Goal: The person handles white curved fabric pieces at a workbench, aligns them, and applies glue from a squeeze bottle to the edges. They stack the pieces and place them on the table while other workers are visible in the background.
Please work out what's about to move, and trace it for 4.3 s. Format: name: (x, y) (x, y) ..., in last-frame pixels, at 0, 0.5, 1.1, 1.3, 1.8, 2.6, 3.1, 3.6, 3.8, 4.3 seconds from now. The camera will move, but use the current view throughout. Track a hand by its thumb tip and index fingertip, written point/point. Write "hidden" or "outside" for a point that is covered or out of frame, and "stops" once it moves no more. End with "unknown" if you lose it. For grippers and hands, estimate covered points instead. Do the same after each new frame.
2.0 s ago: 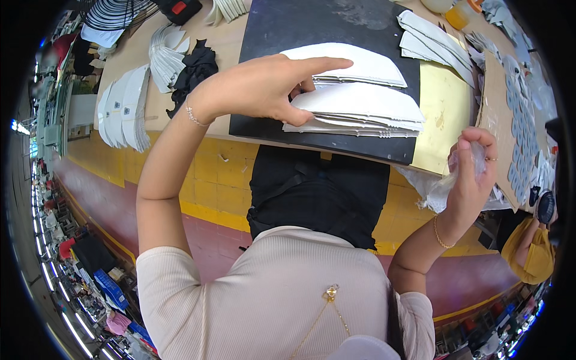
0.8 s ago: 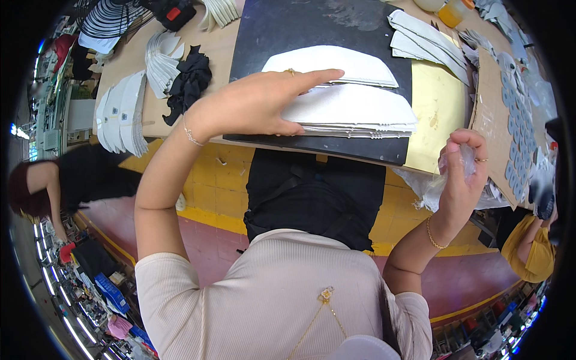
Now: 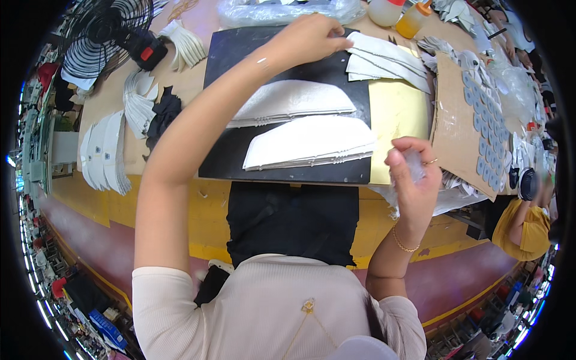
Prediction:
white curved fabric piece: (385, 49) (391, 52) (402, 102) (400, 120) (401, 124) (382, 162) (340, 87) (281, 93) stops
crumpled clear plastic film: (409, 166) (403, 164) (397, 155) (395, 161) (396, 168) (422, 196) (438, 146) (422, 108) (426, 110) (422, 122)
left hand: (352, 48)/(336, 36) (360, 53)/(349, 38) (379, 127)/(384, 117) (369, 149)/(384, 135) (369, 158)/(382, 143) (351, 157)/(357, 149) (277, 65)/(286, 56) (238, 92)/(243, 87) (242, 95)/(244, 89) (250, 109)/(247, 83)
right hand: (390, 152)/(393, 146) (379, 149)/(382, 146) (381, 134)/(380, 133) (376, 140)/(375, 142) (382, 149)/(380, 154) (419, 169)/(427, 171) (416, 124)/(435, 131) (412, 93)/(415, 80) (413, 95)/(415, 83) (409, 106)/(411, 98)

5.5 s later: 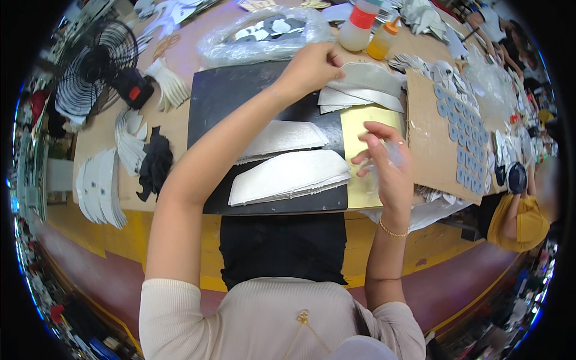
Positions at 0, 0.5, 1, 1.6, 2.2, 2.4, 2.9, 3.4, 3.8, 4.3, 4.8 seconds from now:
white curved fabric piece: (367, 77) (365, 118) (363, 124) (360, 124) (354, 129) (359, 125) (331, 140) (281, 126) (262, 135) hidden hidden
crumpled clear plastic film: (389, 157) (366, 150) (363, 153) (362, 155) (363, 157) (361, 156) (392, 172) (403, 157) (405, 141) (397, 140) (384, 144)
left hand: (343, 77)/(336, 69) (330, 142)/(340, 127) (326, 148)/(336, 135) (326, 150)/(336, 138) (333, 134)/(333, 136) (343, 143)/(339, 142) (302, 126)/(301, 123) (235, 119)/(236, 118) (221, 134)/(222, 132) (327, 83)/(316, 70) (337, 87)/(326, 75)
right hand: (367, 135)/(365, 125) (340, 135)/(337, 138) (339, 142)/(335, 145) (336, 144)/(335, 146) (341, 145)/(342, 149) (343, 140)/(346, 149) (381, 150)/(393, 158) (393, 136)/(400, 127) (400, 115)/(407, 102) (378, 119)/(386, 117) (360, 127)/(367, 131)

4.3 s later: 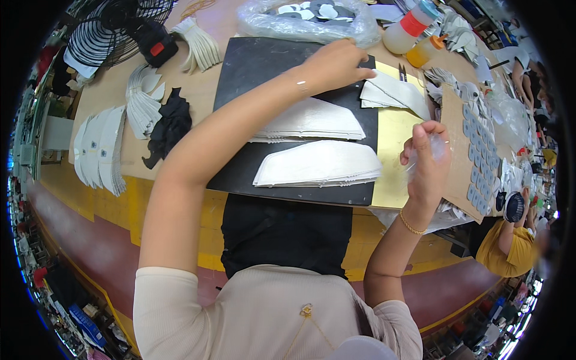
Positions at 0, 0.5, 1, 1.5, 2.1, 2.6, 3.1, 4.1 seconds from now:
white curved fabric piece: (400, 91) (403, 95) (414, 113) (406, 122) (403, 113) (363, 123) (299, 117) hidden
crumpled clear plastic film: (430, 150) (418, 151) (406, 138) (402, 145) (407, 155) (414, 148) (440, 163) (398, 129)
left hand: (368, 78)/(358, 63) (373, 84)/(363, 70) (384, 116)/(385, 109) (382, 128)/(381, 124) (386, 111)/(381, 108) (336, 98)/(331, 96) (254, 110)/(252, 109) (374, 104)/(371, 98)
right hand: (418, 127)/(423, 126) (401, 130)/(404, 135) (390, 118)/(386, 119) (387, 127)/(384, 129) (405, 130)/(409, 139) (390, 139)/(407, 140) (445, 142)/(455, 132) (382, 115)/(380, 114)

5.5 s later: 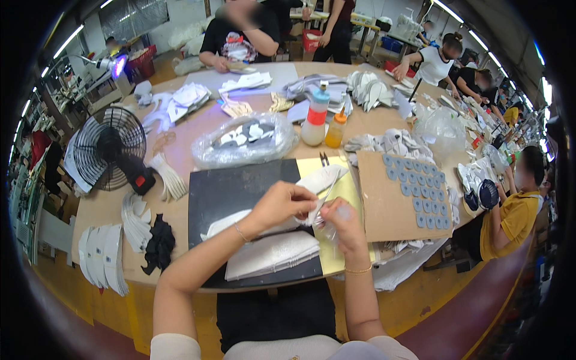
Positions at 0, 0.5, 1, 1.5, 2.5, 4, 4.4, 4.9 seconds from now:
white curved fabric piece: (317, 205) (300, 216) (256, 222) (259, 220) hidden hidden hidden hidden
white curved fabric piece: (320, 178) (320, 178) (320, 178) (320, 178) (317, 181) (323, 207) (322, 210) (301, 220)
crumpled clear plastic film: (335, 219) (346, 219) (348, 215) (364, 217) (345, 228) (332, 229) (333, 227) (348, 229)
left hand: (315, 204)/(315, 204) (274, 203)/(279, 198) (218, 222)/(220, 219) (236, 231)/(235, 200) (300, 200)/(288, 181) (307, 216)/(309, 219) (310, 216)/(311, 217) (271, 206)/(273, 205)
right hand: (323, 209)/(329, 212) (324, 217)/(339, 217) (339, 205)/(343, 195) (360, 205)/(362, 195) (326, 220)/(330, 220) (313, 224)/(314, 226) (317, 222)/(321, 225) (323, 230)/(338, 227)

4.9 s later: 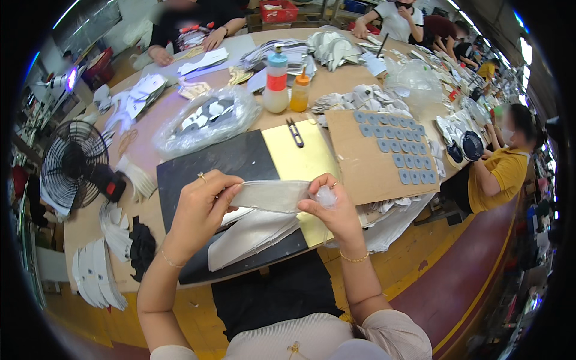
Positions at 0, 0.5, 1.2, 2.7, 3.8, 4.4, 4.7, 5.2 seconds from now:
stack of white curved fabric pieces: (234, 216) (234, 216) (234, 216) (232, 211) (227, 201) (225, 202) (224, 199) (239, 227)
white curved fabric piece: (272, 195) (225, 207) (220, 208) hidden hidden hidden hidden hidden
crumpled clear plastic film: (326, 196) (318, 192) (431, 190) hidden hidden hidden hidden hidden
left hand: (235, 186)/(238, 184) (187, 213)/(191, 214) (184, 221)/(183, 215) (238, 202)/(223, 191) (227, 212)/(216, 189) (223, 218)/(214, 191) (224, 218)/(212, 191) (235, 242)/(228, 210)
right hand: (298, 201)/(315, 195) (308, 182)/(315, 171) (432, 173)/(439, 169) (410, 225)/(413, 225) (284, 192)/(277, 165) (228, 188)/(224, 162) (227, 205)/(221, 176) (254, 210)/(249, 188)

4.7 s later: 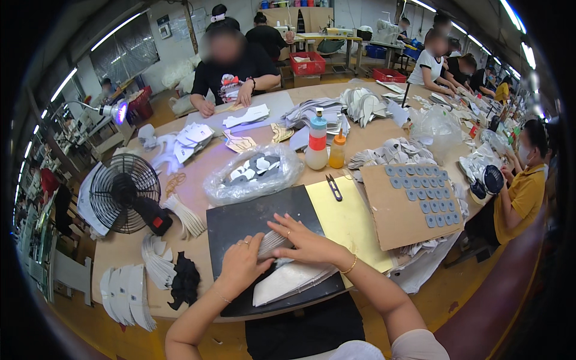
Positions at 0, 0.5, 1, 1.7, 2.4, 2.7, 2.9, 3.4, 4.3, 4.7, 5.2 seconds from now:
stack of white curved fabric pieces: (290, 282) (290, 282) (295, 282) (295, 285) (301, 282) (301, 283) (304, 281) (285, 260) (290, 262) stops
stack of white curved fabric pieces: (272, 244) (288, 268) (293, 275) (294, 279) (300, 276) (300, 277) (303, 276) (283, 251) (286, 254) stops
left hand: (270, 260)/(262, 236) (284, 279)/(277, 253) (297, 283)/(289, 264) (304, 292)/(281, 265) (305, 295)/(282, 264) (305, 300)/(284, 268) (309, 297)/(288, 263) (288, 282)/(269, 243) (290, 282)/(274, 245) (291, 286)/(273, 248) (288, 287)/(275, 251)
right hand: (276, 249)/(270, 223) (303, 253)/(298, 234) (318, 249)/(312, 249) (323, 262)/(322, 253) (325, 267)/(324, 247) (326, 274)/(325, 250) (327, 273)/(327, 251) (309, 265)/(311, 231) (338, 172)/(342, 169) (346, 170)/(347, 171) (314, 206)/(314, 197)

